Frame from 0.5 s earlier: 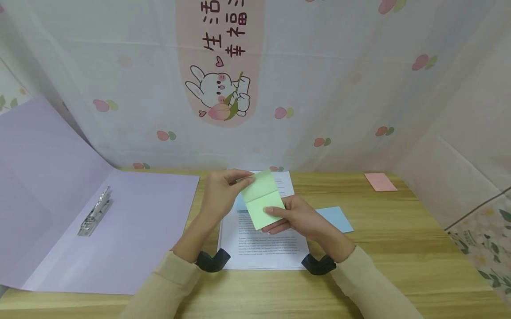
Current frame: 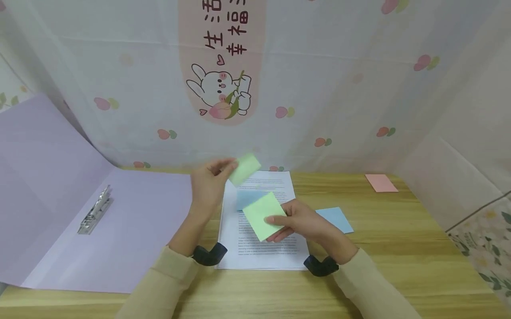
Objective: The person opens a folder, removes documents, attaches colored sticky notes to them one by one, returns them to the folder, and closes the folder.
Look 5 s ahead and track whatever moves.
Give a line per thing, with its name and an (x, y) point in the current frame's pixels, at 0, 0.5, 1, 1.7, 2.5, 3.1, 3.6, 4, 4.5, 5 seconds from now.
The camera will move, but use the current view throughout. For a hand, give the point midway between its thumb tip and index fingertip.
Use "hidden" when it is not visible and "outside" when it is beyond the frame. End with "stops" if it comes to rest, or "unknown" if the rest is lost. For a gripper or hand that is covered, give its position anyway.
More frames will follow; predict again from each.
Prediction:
green sticky note pad: (265, 216) (303, 210) (352, 209) (371, 212) (372, 218) stops
single green sticky note: (244, 169) (247, 164) (255, 176) (266, 182) (271, 186) (282, 192) (292, 204) (292, 208) (290, 215) (287, 221)
left hand: (236, 161) (243, 160) (253, 174) (263, 182) (268, 187) (281, 195) (289, 207) (292, 221) (281, 205) (277, 213)
right hand: (268, 222) (308, 216) (360, 213) (379, 216) (386, 224) (326, 202) (299, 198) (298, 198) (299, 198) (296, 208)

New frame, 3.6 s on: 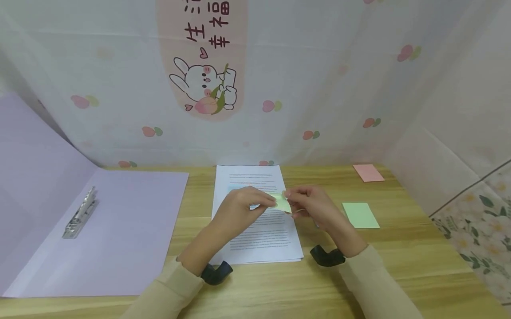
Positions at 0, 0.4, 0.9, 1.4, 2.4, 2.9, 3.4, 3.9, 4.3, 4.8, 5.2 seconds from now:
single green sticky note: (279, 202) (279, 206) (277, 213) (274, 219) (271, 227) (271, 227) (271, 227) (262, 232) (261, 233) (269, 226) (269, 226)
left hand: (275, 205) (278, 219) (268, 203) (265, 211) (261, 219) (259, 223) (256, 226) (259, 232) stops
right hand: (286, 196) (286, 196) (287, 196) (284, 206) (283, 215) (282, 216) (281, 214) (262, 225) (264, 226) (284, 225) (281, 225)

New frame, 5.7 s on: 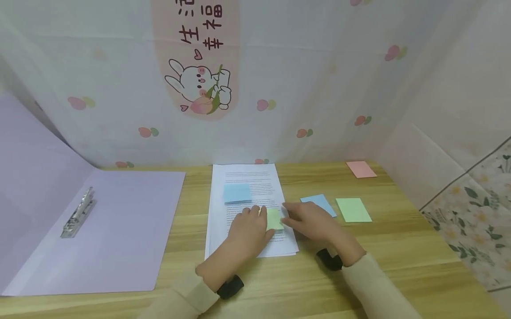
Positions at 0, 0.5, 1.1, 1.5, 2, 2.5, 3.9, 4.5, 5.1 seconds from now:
single green sticky note: (272, 219) (272, 219) (260, 216) (236, 200) (162, 201) (130, 213) hidden hidden hidden
left hand: (271, 222) (280, 227) (269, 221) (244, 211) (188, 217) (147, 217) (224, 217) (258, 228) (258, 231)
right hand: (285, 215) (297, 230) (294, 225) (286, 234) (287, 232) (286, 238) (285, 237) (285, 236) (289, 216)

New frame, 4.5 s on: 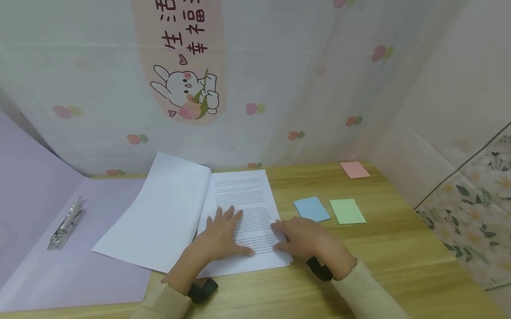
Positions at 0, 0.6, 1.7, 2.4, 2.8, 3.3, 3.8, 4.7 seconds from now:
pink sticky note pad: (354, 169) (354, 169) (349, 167) (352, 172) (350, 176) (350, 176) (351, 180) (350, 182)
right hand: (277, 240) (280, 219) (356, 172) (357, 181) (359, 180) (362, 184) stops

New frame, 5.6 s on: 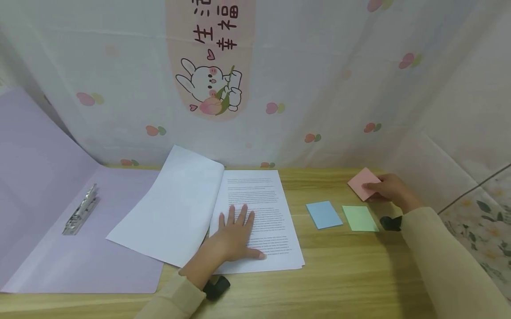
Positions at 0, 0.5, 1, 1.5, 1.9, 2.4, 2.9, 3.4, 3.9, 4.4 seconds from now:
pink sticky note pad: (365, 183) (346, 177) (315, 176) (296, 186) (292, 187) (288, 192) (284, 192) (284, 193) (287, 193) (282, 202)
right hand: (369, 186) (349, 180) (318, 174) (297, 183) (291, 184) (287, 189) (288, 182) (290, 179) (290, 179) (283, 185)

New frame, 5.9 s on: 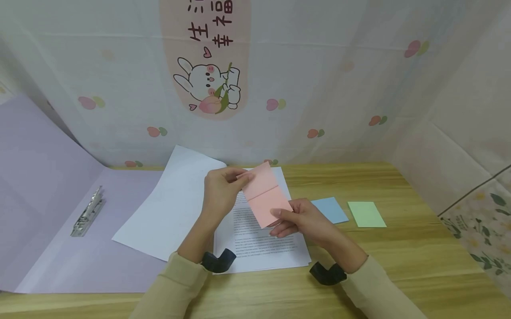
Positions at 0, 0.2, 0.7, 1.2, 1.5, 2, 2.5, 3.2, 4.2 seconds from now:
pink sticky note pad: (271, 207) (269, 207) (279, 215) (320, 202) (340, 196) (375, 193) (398, 202) (394, 210) (385, 213)
single pink sticky note: (258, 180) (256, 179) (239, 165) (248, 175) (252, 181) (250, 185) stops
left hand: (253, 175) (251, 174) (234, 163) (245, 169) (250, 180) (248, 187) stops
right hand: (273, 216) (273, 217) (285, 225) (325, 212) (346, 199) (387, 193) (413, 204) (414, 215) (404, 220)

